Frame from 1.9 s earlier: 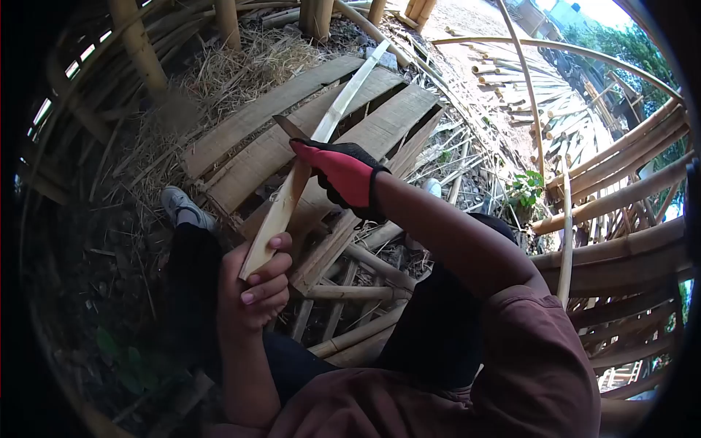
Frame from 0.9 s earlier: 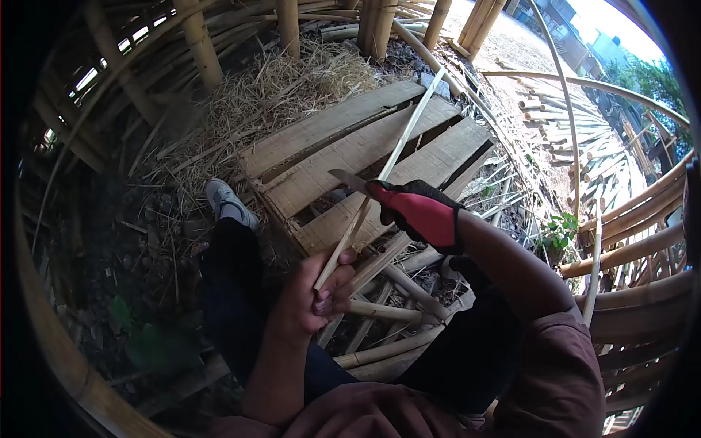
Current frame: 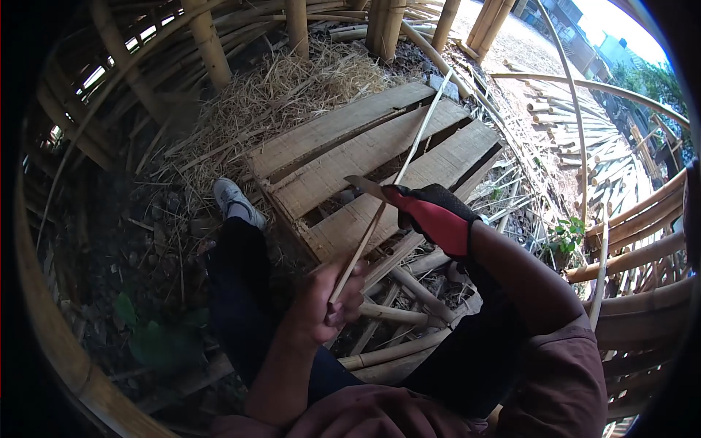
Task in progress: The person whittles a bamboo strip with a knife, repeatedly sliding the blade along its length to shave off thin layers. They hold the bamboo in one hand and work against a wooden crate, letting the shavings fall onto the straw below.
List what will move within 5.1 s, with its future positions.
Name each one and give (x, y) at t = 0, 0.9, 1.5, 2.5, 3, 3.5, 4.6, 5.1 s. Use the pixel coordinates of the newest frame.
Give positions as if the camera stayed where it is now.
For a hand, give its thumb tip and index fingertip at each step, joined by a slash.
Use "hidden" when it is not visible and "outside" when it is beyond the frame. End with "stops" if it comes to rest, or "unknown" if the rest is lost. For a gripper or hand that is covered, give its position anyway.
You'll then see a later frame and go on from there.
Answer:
long thin bamboo strip: (398, 182) (400, 184) (398, 183) (405, 178) (405, 182) (403, 179) (405, 181) (416, 182)
small steel knife: (378, 192) (365, 218) (362, 225) (396, 178) (359, 234) (366, 219) (385, 193) (391, 170)
left hand: (346, 257)/(356, 270) (345, 258)/(358, 274) (345, 257)/(355, 276) (357, 257)/(365, 274) (351, 259)/(364, 270) (352, 254)/(366, 268) (348, 249)/(374, 258) (365, 248)/(391, 265)
right hand: (388, 187)/(407, 230) (380, 216)/(398, 256) (378, 217)/(391, 254) (402, 176)/(410, 220) (375, 230)/(378, 244) (388, 205)/(392, 244) (402, 190)/(401, 233) (404, 177)/(394, 211)

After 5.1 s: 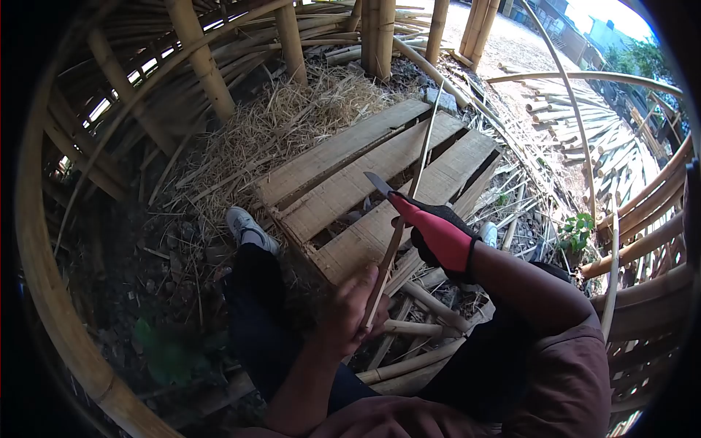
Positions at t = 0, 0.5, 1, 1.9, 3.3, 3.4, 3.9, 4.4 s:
long thin bamboo strip: (411, 199) (398, 186) (369, 151) (325, 212) (358, 292) (364, 286) (339, 288) (335, 303)
small steel knife: (387, 191) (394, 200) (398, 205) (488, 151) hidden hidden (391, 202) (383, 245)
left hand: (367, 265)/(392, 279) (381, 281)/(392, 292) (335, 251)/(346, 252) (335, 270)/(321, 229) (373, 307)/(344, 245) (383, 292)/(357, 255) (349, 284)/(337, 287) (347, 300)/(333, 317)
right hand: (398, 196)/(394, 228) (390, 217)/(388, 234) (409, 216)/(416, 217) (492, 162)/(487, 148) (433, 203)/(428, 194) (420, 215)/(420, 208) (409, 219)/(399, 208) (396, 254)/(406, 243)

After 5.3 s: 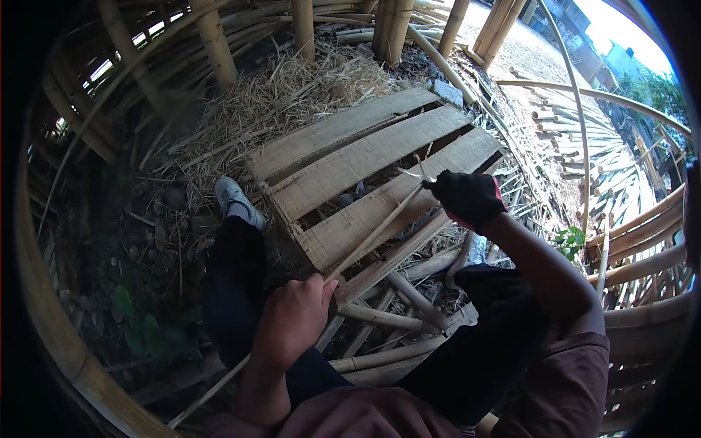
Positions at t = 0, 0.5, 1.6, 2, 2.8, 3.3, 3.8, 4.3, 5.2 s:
long thin bamboo strip: (319, 290) (322, 290) (316, 286) (316, 287) (299, 281) stops
small steel knife: (423, 178) (375, 227) (411, 175) (456, 138) (397, 177) (428, 150) (369, 194) (385, 171) (459, 136)
left hand: (332, 283)/(315, 298) (333, 287)/(316, 300) (332, 277)/(311, 291) (331, 280)/(311, 291) (310, 272)/(297, 282) stops
right hand: (431, 190)/(445, 190) (389, 239)/(406, 236) (422, 184)/(429, 179) (458, 150)/(469, 154) (420, 201)/(409, 176) (434, 162)/(435, 160) (390, 209)/(387, 201) (403, 181)/(408, 175) (460, 145)/(470, 145)

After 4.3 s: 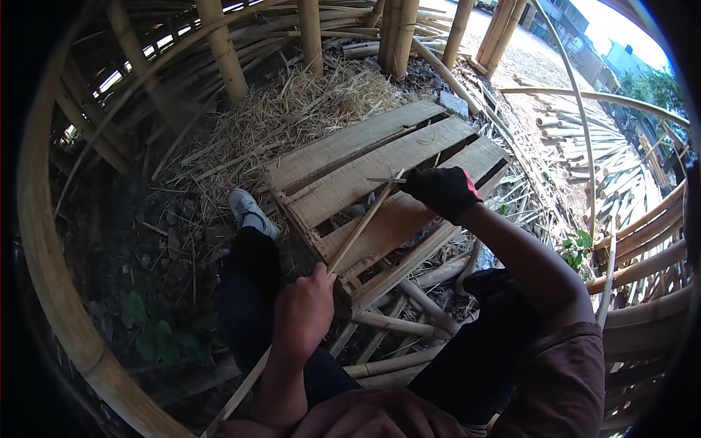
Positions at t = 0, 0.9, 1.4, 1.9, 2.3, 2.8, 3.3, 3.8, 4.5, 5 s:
long thin bamboo strip: (321, 280) (318, 282) (316, 283) (309, 278) (300, 276) (302, 277) (304, 279) (305, 280) (317, 284) (329, 297)
small steel knife: (396, 181) (465, 145) (488, 140) (409, 165) (397, 214) (376, 250) (372, 259) (385, 229) (437, 159) (366, 244)
left hand: (332, 276)/(321, 284) (331, 274)/(318, 284) (330, 273)/(318, 283) (319, 269)/(309, 282) (312, 265)/(303, 279) (316, 266)/(306, 280) (317, 267)/(307, 282) (318, 269)/(307, 282) (330, 275)/(318, 286) (349, 285)/(326, 293)
right hand: (413, 189)/(418, 184) (467, 155)/(475, 154) (493, 147)/(494, 147) (431, 178)/(419, 162) (427, 231)/(407, 216) (411, 260)/(380, 246) (422, 269)/(386, 251) (427, 246)/(400, 222) (451, 174)/(450, 161) (384, 249)/(378, 234)

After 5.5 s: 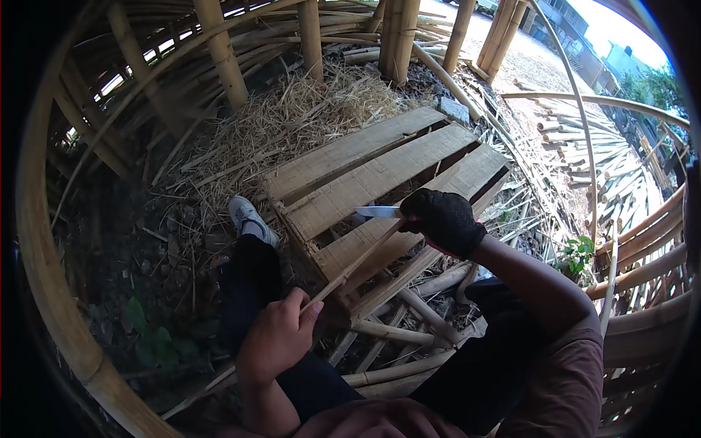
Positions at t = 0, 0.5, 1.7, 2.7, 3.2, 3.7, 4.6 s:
long thin bamboo strip: (309, 304) (308, 294) (302, 267) (381, 222) (317, 245) (289, 281) (296, 293)
small steel knife: (392, 212) (367, 229) (451, 172) (429, 164) (413, 158) (409, 157) (396, 159)
left hand: (317, 303)/(307, 307) (317, 292)/(313, 285) (338, 261)/(351, 233) (525, 202)/(519, 200) (279, 318)/(295, 322) (219, 349)/(241, 351) (240, 358)/(261, 349)
right hand: (404, 224)/(405, 211) (388, 243)/(386, 215) (461, 182)/(455, 173) (533, 185)/(530, 179) (423, 186)/(418, 170) (419, 181)/(416, 164) (403, 182)/(407, 168)

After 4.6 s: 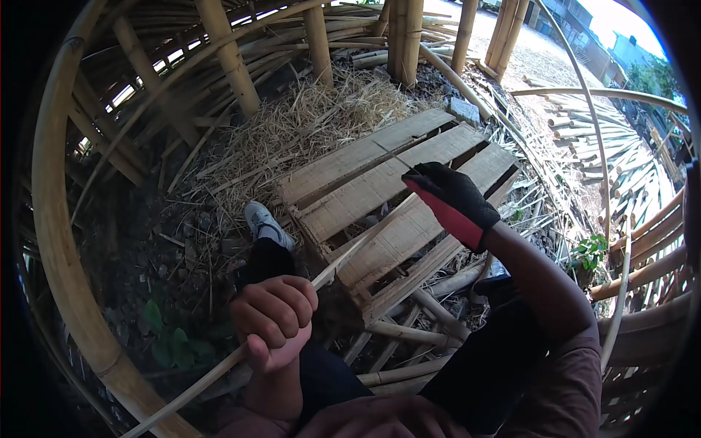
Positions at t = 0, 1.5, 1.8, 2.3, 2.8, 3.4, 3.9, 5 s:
long thin bamboo strip: (307, 291) (297, 281) (297, 281) (297, 286) (295, 283) stops
small steel knife: (403, 162) (359, 218) (381, 198) (364, 217) (396, 193) (379, 206) (408, 177) (361, 206)
left hand: (251, 347)/(273, 343) (278, 327)/(272, 327) (280, 332)/(272, 330) (283, 343)/(274, 331) unknown
right hand: (409, 184)/(414, 170) (383, 229)/(377, 220) (400, 216)/(387, 213) (389, 222)/(387, 218) (405, 205)/(408, 199) (401, 208)/(411, 205) (413, 190)/(419, 187) (386, 215)/(378, 207)

